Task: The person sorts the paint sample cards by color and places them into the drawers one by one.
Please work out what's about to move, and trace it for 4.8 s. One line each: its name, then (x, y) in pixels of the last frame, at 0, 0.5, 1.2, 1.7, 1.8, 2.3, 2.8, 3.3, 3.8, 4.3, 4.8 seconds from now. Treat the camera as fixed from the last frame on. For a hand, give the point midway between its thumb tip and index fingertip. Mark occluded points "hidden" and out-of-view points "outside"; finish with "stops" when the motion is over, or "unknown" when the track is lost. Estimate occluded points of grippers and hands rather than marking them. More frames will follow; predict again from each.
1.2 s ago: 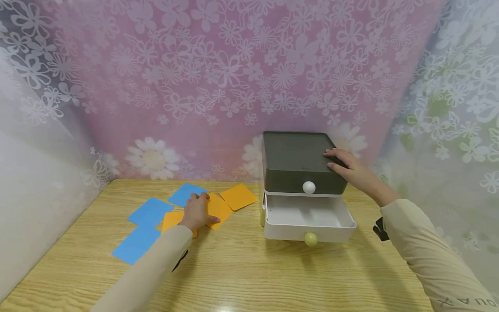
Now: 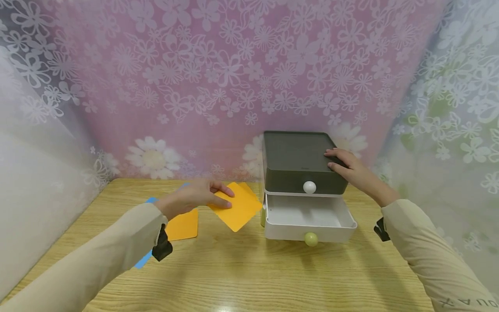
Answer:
orange paint sample card: (235, 206) (285, 218) (306, 211) (304, 211) stops
left hand: (238, 201) (284, 212) (303, 207) (302, 209) (302, 208) (298, 201) (255, 188) (240, 194) (237, 192) (238, 197) (238, 200)

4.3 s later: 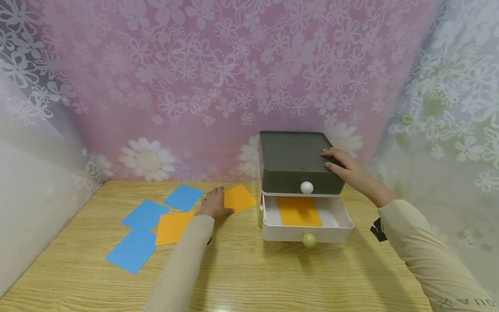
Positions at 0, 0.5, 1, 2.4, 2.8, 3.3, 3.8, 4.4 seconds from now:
orange paint sample card: (237, 198) (236, 202) (231, 203) (238, 209) (260, 214) (299, 219) (304, 211) (304, 211)
left hand: (235, 198) (235, 201) (233, 205) (234, 204) (253, 208) (291, 214) (299, 211) (300, 212)

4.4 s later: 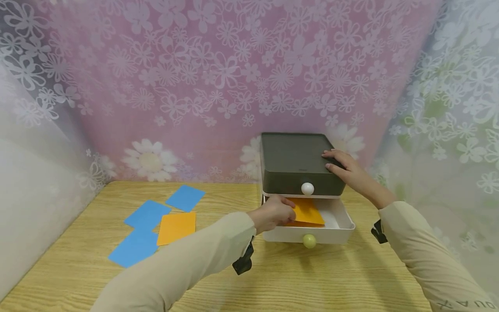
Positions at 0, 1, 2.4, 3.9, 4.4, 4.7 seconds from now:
orange paint sample card: (177, 228) (177, 228) (177, 229) (178, 220) (219, 209) (246, 217)
left hand: (301, 213) (294, 203) (185, 222) (183, 213) (217, 203) (243, 209)

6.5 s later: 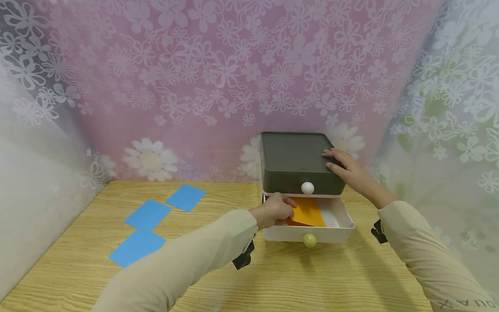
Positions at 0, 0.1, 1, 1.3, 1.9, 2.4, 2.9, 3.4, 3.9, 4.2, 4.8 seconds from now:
white drawer with green knob: (308, 223) (308, 223) (308, 223) (308, 223) (308, 223) (308, 223) (307, 219) (301, 203) stops
left hand: (300, 213) (300, 212) (305, 206) (314, 225) (313, 244) (319, 241) (318, 233) (310, 209) (308, 217) (306, 229) (305, 226)

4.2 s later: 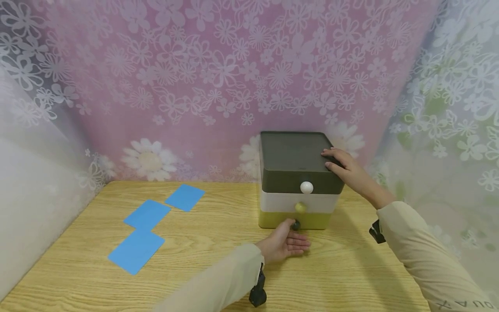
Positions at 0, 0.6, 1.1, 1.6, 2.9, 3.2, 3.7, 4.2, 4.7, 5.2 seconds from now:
blue paint sample card: (136, 251) (136, 251) (136, 251) (136, 251) (136, 251) (136, 251) (136, 251) (134, 252) (133, 250) (155, 234)
olive green drawer with dark knob: (295, 221) (295, 221) (297, 227) (303, 240) stops
left hand: (305, 229) (304, 226) (308, 236) (315, 259) (213, 211) (180, 216) (149, 234) (147, 241) (145, 239) (163, 223)

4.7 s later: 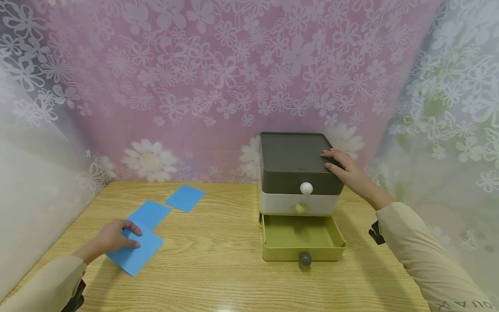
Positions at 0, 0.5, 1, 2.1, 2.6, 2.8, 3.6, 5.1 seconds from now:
blue paint sample card: (135, 250) (156, 234) (216, 231) (298, 233) stops
left hand: (146, 240) (163, 223) (219, 220) (293, 227) (291, 228) (292, 227) (288, 228) (158, 213)

